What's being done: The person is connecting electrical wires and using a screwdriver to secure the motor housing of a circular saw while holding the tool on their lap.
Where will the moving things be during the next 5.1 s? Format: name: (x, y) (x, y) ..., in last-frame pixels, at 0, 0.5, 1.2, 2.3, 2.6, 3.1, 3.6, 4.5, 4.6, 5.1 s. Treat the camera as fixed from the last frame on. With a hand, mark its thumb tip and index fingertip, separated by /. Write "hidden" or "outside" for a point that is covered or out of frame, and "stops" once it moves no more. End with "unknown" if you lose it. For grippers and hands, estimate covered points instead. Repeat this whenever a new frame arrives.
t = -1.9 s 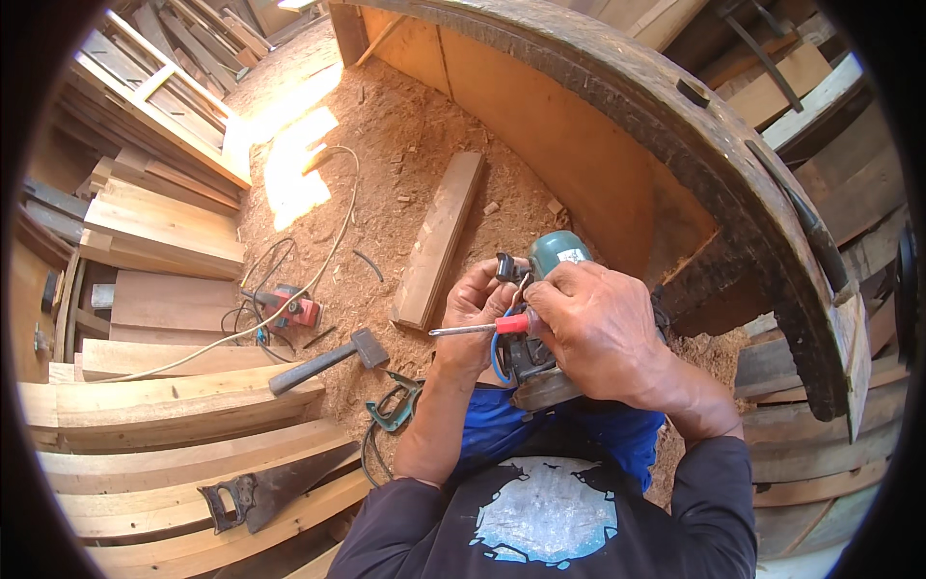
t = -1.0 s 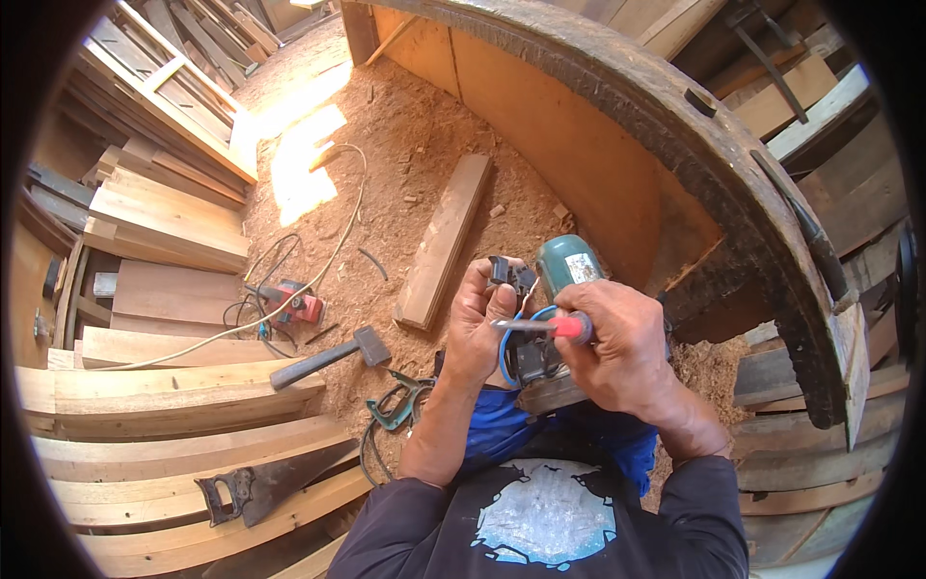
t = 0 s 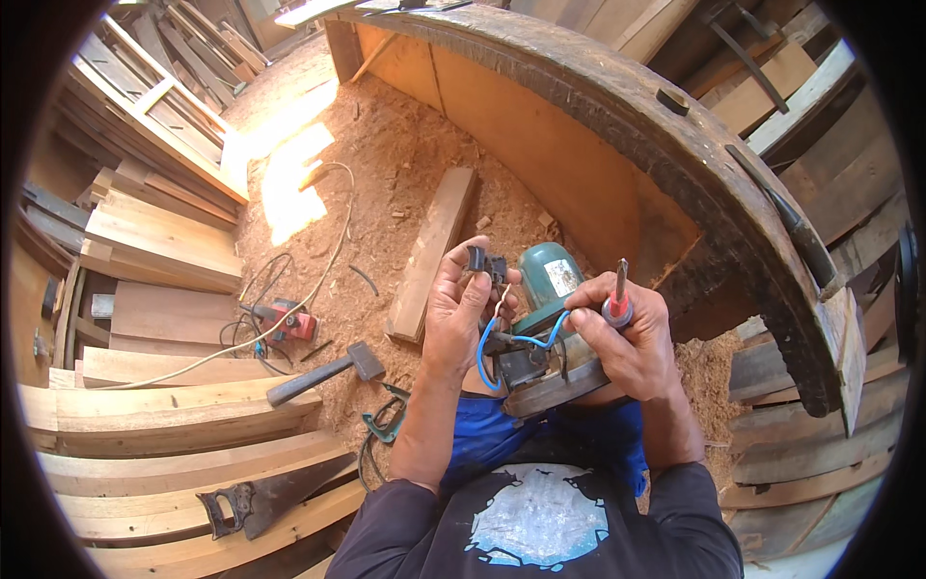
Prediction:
red-handled screwdriver: (619, 301) (618, 296) (621, 302) (595, 305) (599, 300) (599, 303) (599, 304) (605, 298) (606, 295) (609, 311)
teal circular saw: (551, 333) (554, 333) (557, 336) (558, 347) (559, 351) (562, 358) stops
black trigger switch: (486, 265) (479, 294) (491, 293) (511, 319) (513, 322) (531, 328) (540, 331) (534, 332) (540, 332) (533, 337)
left hand: (480, 270)/(485, 249) (494, 286)/(504, 280) (519, 276)/(531, 293) (557, 318)/(556, 315) (557, 320)/(547, 322) (569, 319)/(555, 317) (570, 316)/(562, 311) (568, 319)/(555, 319) (569, 317)/(558, 316) (562, 330)/(555, 327)
right hand: (579, 314)/(575, 313) (576, 307)/(574, 303) (585, 308)/(579, 297) (570, 321)/(565, 298) (567, 324)/(565, 306) (578, 319)/(578, 297) (584, 318)/(592, 297) (582, 316)/(582, 305) (584, 315)/(586, 300) (589, 327)/(593, 310)

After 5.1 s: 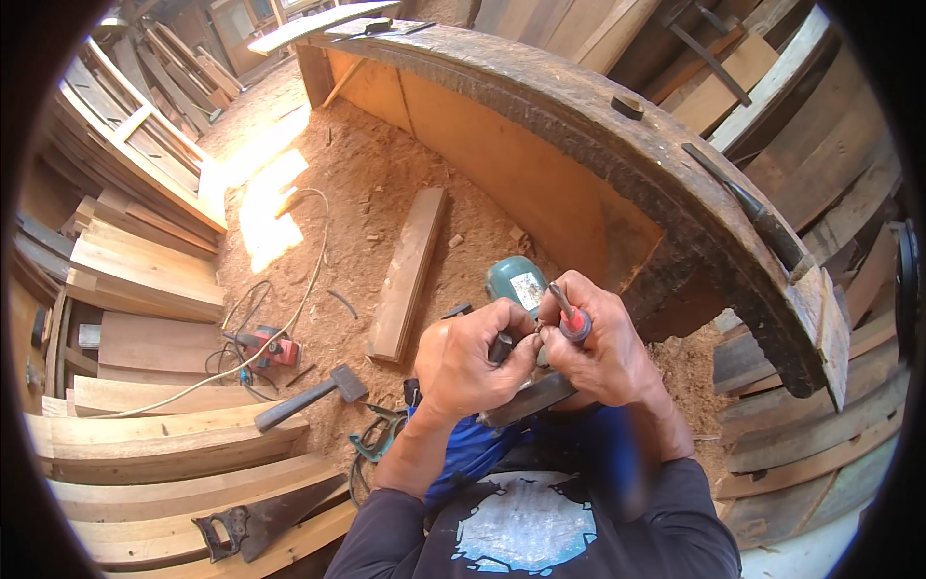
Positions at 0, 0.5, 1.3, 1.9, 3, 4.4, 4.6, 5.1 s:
red-handled screwdriver: (570, 316) (567, 321) (564, 304) (577, 299) (576, 276) (741, 200) (722, 194) (740, 194)
teal circular saw: (531, 371) (533, 363) (532, 361) (536, 353) (548, 359) (554, 344) stops
black trigger switch: (501, 347) (488, 346) (488, 343) (484, 338) (495, 347) (480, 326) stops
left hand: (528, 339)/(521, 336) (525, 337)/(518, 336) (524, 340)/(518, 339) (520, 334)/(517, 336) (533, 351)/(525, 344) (515, 324)/(510, 328) stops
right hand: (552, 333)/(554, 316) (545, 334)/(532, 320) (537, 327)/(542, 324) (558, 320)/(551, 319) (550, 327)/(552, 333) (741, 211)/(741, 200) (737, 214)/(736, 201) (746, 217)/(746, 201)

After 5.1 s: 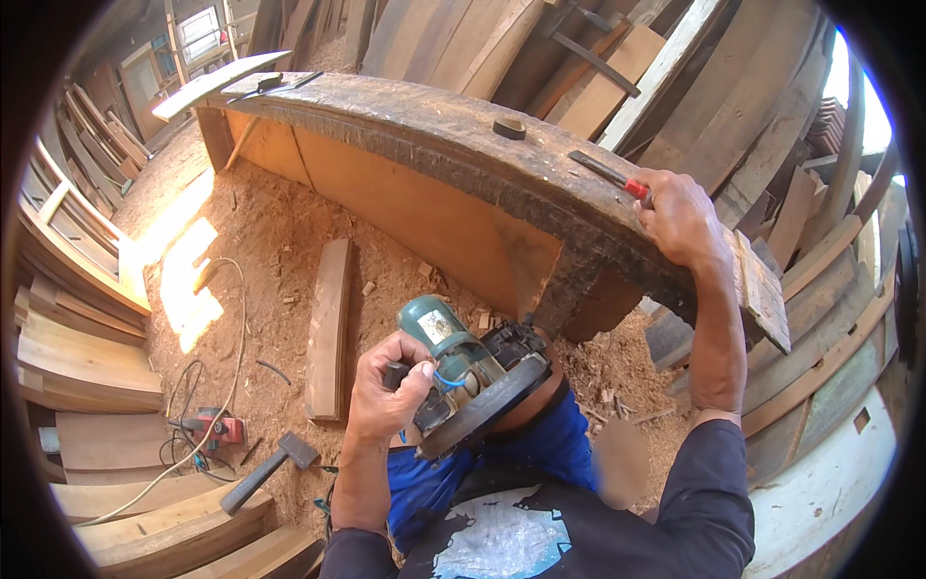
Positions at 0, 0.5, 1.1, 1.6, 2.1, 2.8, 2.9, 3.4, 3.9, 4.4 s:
red-handled screwdriver: (634, 188) (715, 190) hidden hidden hidden hidden hidden hidden hidden hidden
teal circular saw: (469, 375) (470, 376) (466, 374) (459, 385) (457, 384) (453, 383) (453, 384) (448, 382) (460, 373) (462, 373)
black trigger switch: (395, 375) (387, 373) (395, 375) (413, 385) (412, 381) (407, 382) (408, 383) (399, 375) (404, 380) (384, 366)
blue wire with black sleeve: (450, 382) (443, 377) (451, 377) (464, 384) (460, 384) (453, 383) (453, 384) (451, 382) (487, 341) (484, 334)
left hand: (430, 366)/(427, 369) (423, 361)/(420, 365) (433, 360)/(433, 361) (449, 372)/(442, 373) (443, 370)/(439, 369) (442, 367)/(435, 372) (442, 367)/(435, 372) (432, 357)/(436, 360) (444, 367)/(448, 350) (415, 347)/(436, 348)
right hand: (644, 208)/(641, 193) (728, 204)/(727, 190) (734, 223)/(732, 206) (469, 360)/(462, 354) (460, 352)/(461, 361) (458, 362)/(459, 361) (459, 361)/(460, 359) (453, 353)/(443, 347) (513, 290)/(502, 291) (515, 283)/(507, 284)

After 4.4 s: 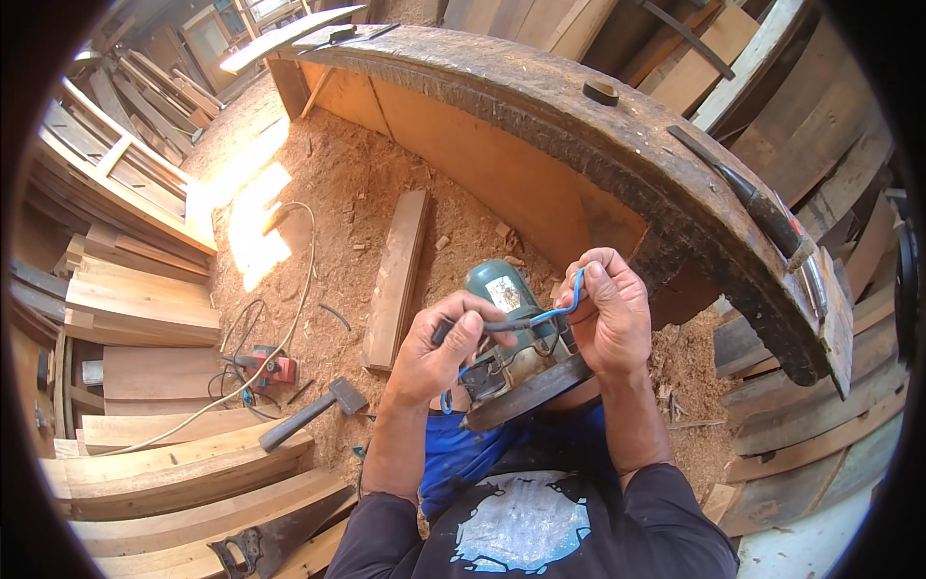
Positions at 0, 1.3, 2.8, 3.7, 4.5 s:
blue wire with black sleeve: (553, 313) (558, 319) (538, 322) (532, 323) (525, 350)
left hand: (478, 315)/(501, 319) (474, 302)/(493, 301) (408, 286)/(449, 294) (413, 303)/(449, 304) (412, 302)/(446, 301)
right hand: (595, 262)/(586, 262) (595, 277)/(590, 280) (608, 285)/(599, 277) (542, 300)/(538, 278) (533, 351)/(538, 331)

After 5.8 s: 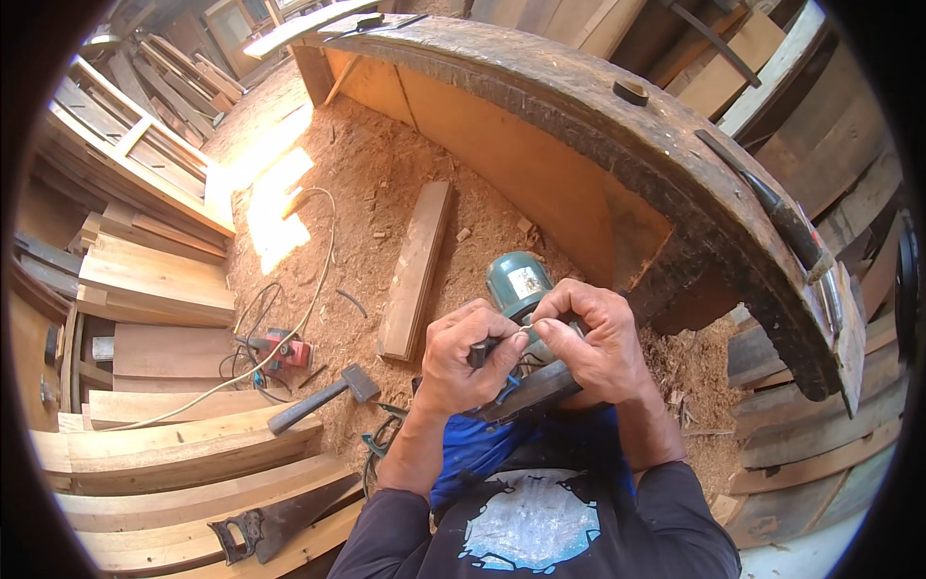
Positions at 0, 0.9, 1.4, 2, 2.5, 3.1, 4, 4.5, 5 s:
teal circular saw: (530, 353) (523, 351) (528, 356) (524, 357) (528, 366) (528, 357) (508, 367) (510, 359) (519, 354)
black trigger switch: (480, 352) (464, 353) (471, 359) (457, 350) (482, 358) (451, 342) (445, 319) (452, 324) (444, 313)
thin white wire: (525, 329) (511, 338) (522, 350) (502, 329) (503, 331) (504, 333) (487, 305) (491, 305) (488, 287)
left hand: (522, 338)/(512, 337) (509, 346)/(501, 354) (517, 354)/(509, 355) (505, 351)/(490, 361) (522, 352)/(503, 356) (496, 340)/(485, 351) (478, 313)/(475, 333) (495, 317)/(486, 330) (484, 302)/(475, 320)
right hand: (543, 326)/(542, 325) (537, 342)/(529, 326) (537, 358)/(545, 354) (514, 327)/(524, 314) (518, 337)/(528, 331) (533, 328)/(524, 321) (506, 342)/(508, 320) (506, 307)/(507, 299) (527, 325)/(530, 309)

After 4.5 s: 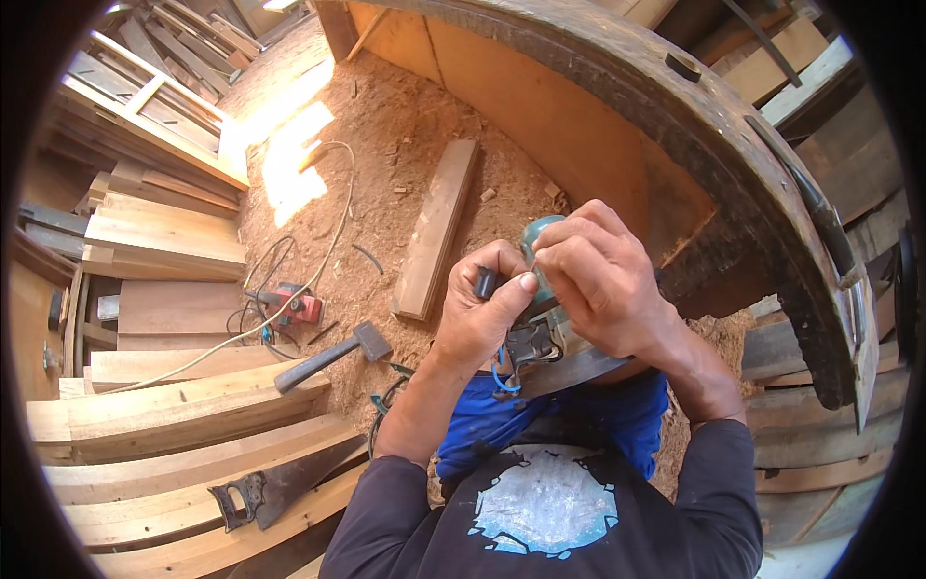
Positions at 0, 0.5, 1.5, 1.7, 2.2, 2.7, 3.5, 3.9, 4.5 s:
teal circular saw: (547, 327) (555, 322) (609, 345) (610, 339) (605, 323) (584, 313) (577, 328) (584, 330) (577, 335)
black trigger switch: (486, 284) (477, 272) (539, 332) (542, 337) (546, 314) (511, 301) (517, 295) (509, 290) (509, 277)
thin white wire: (531, 266) (527, 246) (599, 309) (605, 312) (608, 320) (571, 279) (572, 302) (566, 273) (566, 287)
left hand: (534, 280)/(522, 294) (521, 262)/(510, 282) (584, 327)/(578, 332) (588, 330)/(585, 332) (597, 313)/(579, 323) (563, 297)/(554, 308) (563, 301)/(561, 309) (556, 284)/(553, 297) (556, 284)/(555, 295)
right hand: (548, 270)/(551, 261) (568, 291)/(572, 274) (631, 338)/(629, 320) (633, 317)/(634, 292) (627, 334)/(633, 314) (597, 285)/(603, 263) (591, 311)/(592, 294) (597, 281)/(585, 266) (591, 306)/(592, 290)

